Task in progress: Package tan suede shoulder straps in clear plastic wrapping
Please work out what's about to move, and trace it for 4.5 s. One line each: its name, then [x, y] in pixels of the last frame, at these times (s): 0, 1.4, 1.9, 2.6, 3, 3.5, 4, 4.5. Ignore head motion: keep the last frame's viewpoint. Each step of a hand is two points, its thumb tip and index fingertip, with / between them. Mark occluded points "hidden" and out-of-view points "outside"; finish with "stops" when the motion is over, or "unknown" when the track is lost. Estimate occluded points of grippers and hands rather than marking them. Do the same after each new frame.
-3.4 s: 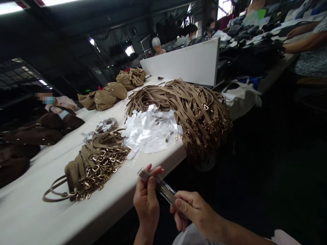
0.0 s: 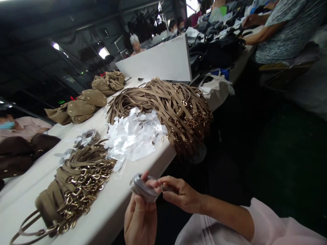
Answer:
tan strap in clear plastic sleeve: [145, 189] [171, 200] [152, 177] [152, 175] [162, 175] [162, 177] [163, 182] [180, 200]
left hand: [139, 195]/[143, 177] [162, 206]/[180, 198] [141, 179]/[147, 166] [143, 178]/[147, 165] [161, 178]/[163, 169] [165, 185]/[165, 183] [166, 189]/[165, 186] [183, 210]/[187, 210]
right hand: [163, 198]/[156, 186] [171, 177]/[173, 189] [168, 197]/[162, 181] [168, 183]/[163, 197] [173, 195]/[172, 213] [176, 198]/[173, 199] [180, 183]/[179, 194] [187, 168]/[175, 178]

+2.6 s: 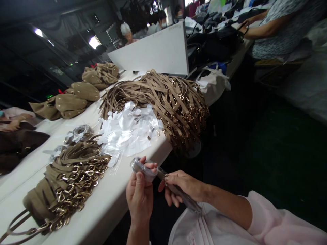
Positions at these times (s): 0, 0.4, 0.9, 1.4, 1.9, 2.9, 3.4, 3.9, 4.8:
tan strap in clear plastic sleeve: [148, 170] [158, 170] [158, 172] [159, 176] [176, 192] [160, 182] [163, 179] [168, 186] [177, 196]
left hand: [139, 173]/[142, 160] [157, 173]/[159, 164] [161, 179]/[161, 177] [162, 183]/[161, 180] [179, 203]/[183, 202] [157, 185]/[159, 173] [170, 183]/[164, 170] [172, 188]/[170, 176] [179, 197]/[186, 200]
right hand: [164, 177]/[159, 191] [169, 189]/[168, 206] [172, 192]/[169, 192] [176, 177]/[175, 187] [182, 162]/[171, 172] [175, 196]/[177, 200] [173, 194]/[176, 198] [181, 204]/[177, 211] [178, 205]/[180, 201]

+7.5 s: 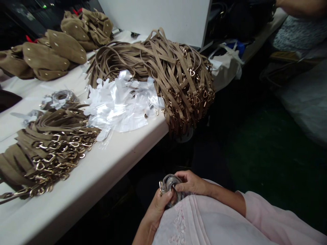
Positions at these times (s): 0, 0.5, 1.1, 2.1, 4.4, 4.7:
tan strap in clear plastic sleeve: [171, 189] [175, 187] [171, 185] [169, 177] [179, 180] [177, 180]
left hand: [172, 191]/[173, 198] [180, 192]/[181, 189] [173, 182]/[172, 183] [170, 171]/[171, 174] unknown
right hand: [176, 189]/[171, 183] [175, 180]/[171, 183] [174, 176]/[167, 175] [172, 179]/[168, 173] [178, 173]/[170, 171] [183, 175]/[172, 171]

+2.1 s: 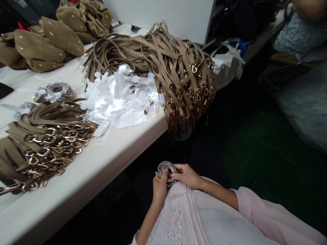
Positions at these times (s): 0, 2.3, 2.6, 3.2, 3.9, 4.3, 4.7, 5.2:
tan strap in clear plastic sleeve: [167, 174] [176, 177] [175, 177] [176, 176] [177, 177] [177, 178] [176, 176] [172, 171]
right hand: [170, 176]/[166, 170] [177, 170]/[169, 168] [181, 172]/[170, 168] [181, 169]/[171, 164] [183, 171]/[171, 166] [182, 171]/[170, 168] [180, 170]/[168, 163] [175, 166]/[164, 156]

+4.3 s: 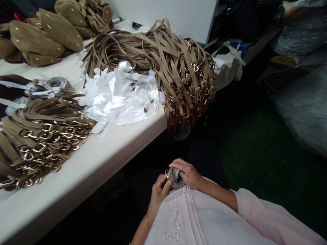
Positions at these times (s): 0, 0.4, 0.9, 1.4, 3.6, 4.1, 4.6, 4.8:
tan strap in clear plastic sleeve: [175, 177] [175, 175] [171, 170] [162, 159] hidden hidden [127, 181] [131, 183]
white serrated plastic tie: hidden hidden hidden hidden hidden [41, 39] [134, 168] [159, 187]
left hand: [172, 180]/[173, 177] [172, 175]/[175, 174] [171, 168]/[173, 169] [157, 160]/[161, 158] unknown
right hand: [180, 170]/[169, 167] [178, 169]/[167, 162] [174, 165]/[163, 155] [170, 165]/[164, 158] [103, 98]/[105, 96] outside/[64, 17] [140, 149]/[144, 140] [165, 175]/[163, 173]

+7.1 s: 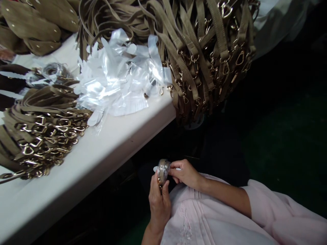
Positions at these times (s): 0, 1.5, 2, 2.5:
tan strap in clear plastic sleeve: [163, 172] hidden hidden [156, 168]
white serrated plastic tie: [169, 169] hidden hidden [161, 170]
left hand: [165, 182]/[158, 170] [145, 157]/[140, 151] unknown

